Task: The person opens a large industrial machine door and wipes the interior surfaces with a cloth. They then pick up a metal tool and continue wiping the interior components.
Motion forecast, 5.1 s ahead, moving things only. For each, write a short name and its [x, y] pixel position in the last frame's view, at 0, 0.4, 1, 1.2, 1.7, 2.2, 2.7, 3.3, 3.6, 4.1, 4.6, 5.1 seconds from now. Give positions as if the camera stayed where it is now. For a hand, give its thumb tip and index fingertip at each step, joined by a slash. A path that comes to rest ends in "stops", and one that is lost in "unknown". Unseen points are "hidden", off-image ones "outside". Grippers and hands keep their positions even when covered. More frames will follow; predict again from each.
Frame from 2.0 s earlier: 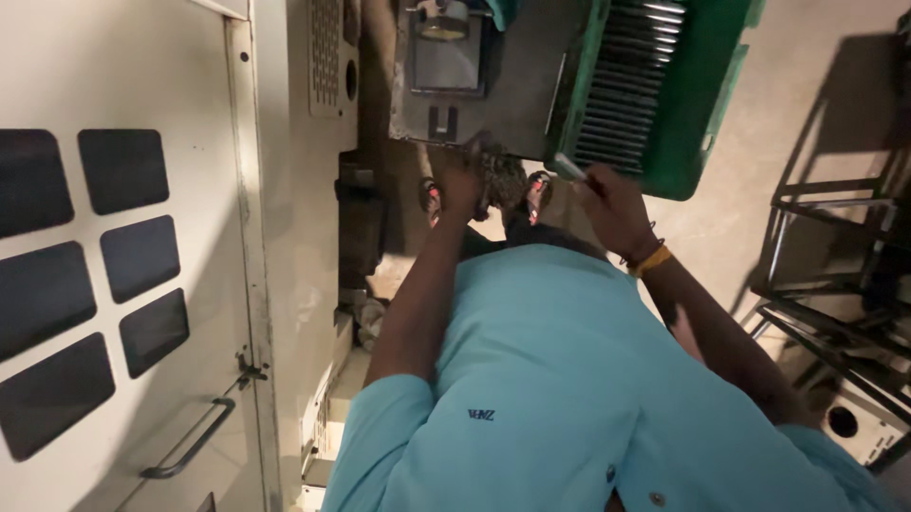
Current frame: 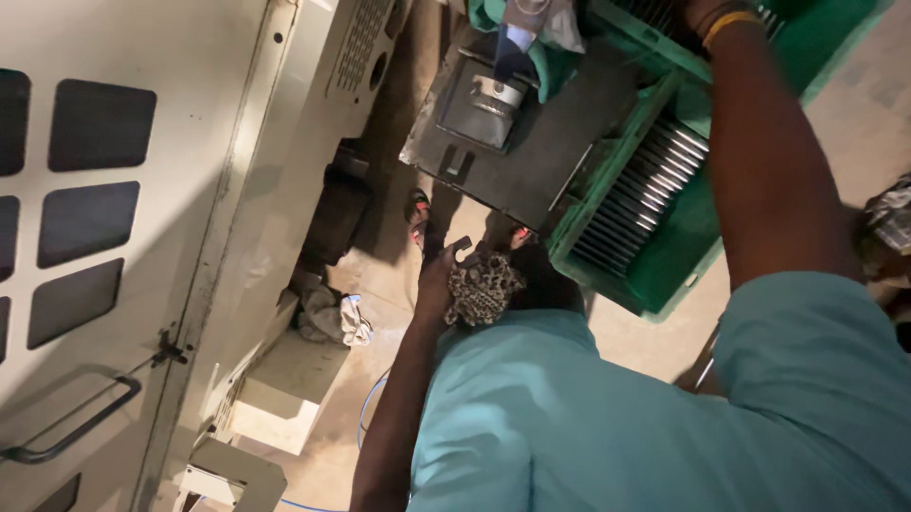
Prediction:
leopard-print cloth: [484, 287] [478, 249] [481, 237] [472, 241] [492, 230] [507, 245] [527, 244] [538, 221] [540, 208] [501, 185] [492, 233] [481, 247]
short steel rod: [572, 175] [572, 175] [572, 175] [531, 124] [491, 187] [402, 367] [470, 384] [520, 364] [519, 316] [496, 253] [363, 298] [347, 293]
dark C-shaped snap gauge: [457, 250] [456, 213] [461, 196] [449, 199] [462, 194] [498, 221] [526, 220] [529, 189] [530, 152] [530, 160] stops
dark H-shaped snap gauge: [455, 164] [455, 164] [455, 164] [455, 164] [455, 164] [455, 164] [455, 164] [455, 164] [455, 164] [455, 164] [472, 194] [464, 200]
left hand: [449, 248]/[466, 240] [446, 235]/[454, 201] [460, 197]/[461, 188] [451, 199]/[462, 202] [470, 189]/[479, 184] [509, 188]/[530, 203] [528, 188]/[548, 205] [530, 174]/[543, 175] [530, 162]/[531, 169] [482, 141]/[468, 122] [475, 188]/[484, 189] [472, 194]/[484, 181]

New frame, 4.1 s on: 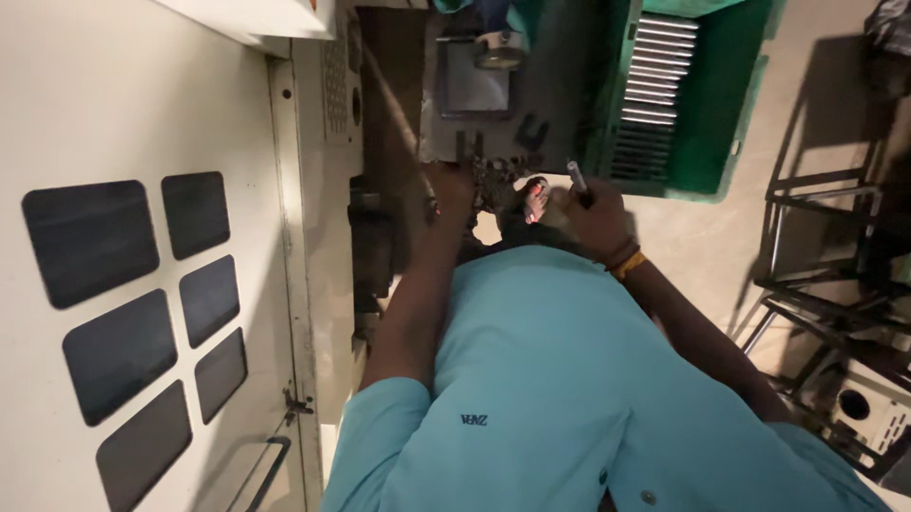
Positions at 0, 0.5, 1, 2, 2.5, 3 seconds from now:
leopard-print cloth: [495, 185] [501, 232] [495, 248] [503, 218] [498, 237] [493, 240]
short steel rod: [578, 179] [481, 237] [437, 264] [622, 100] hidden hidden
dark H-shaped snap gauge: [468, 146] [484, 187] [477, 195] [483, 159] [468, 161] [468, 161]
left hand: [466, 149]/[447, 135] [473, 194]/[480, 193] [473, 199]/[479, 184] [477, 178]/[477, 166] [460, 237]/[470, 205] [451, 236]/[455, 223]
right hand: [554, 192]/[570, 201] [527, 195]/[522, 194] [500, 218]/[500, 213] [609, 127]/[606, 121] unknown

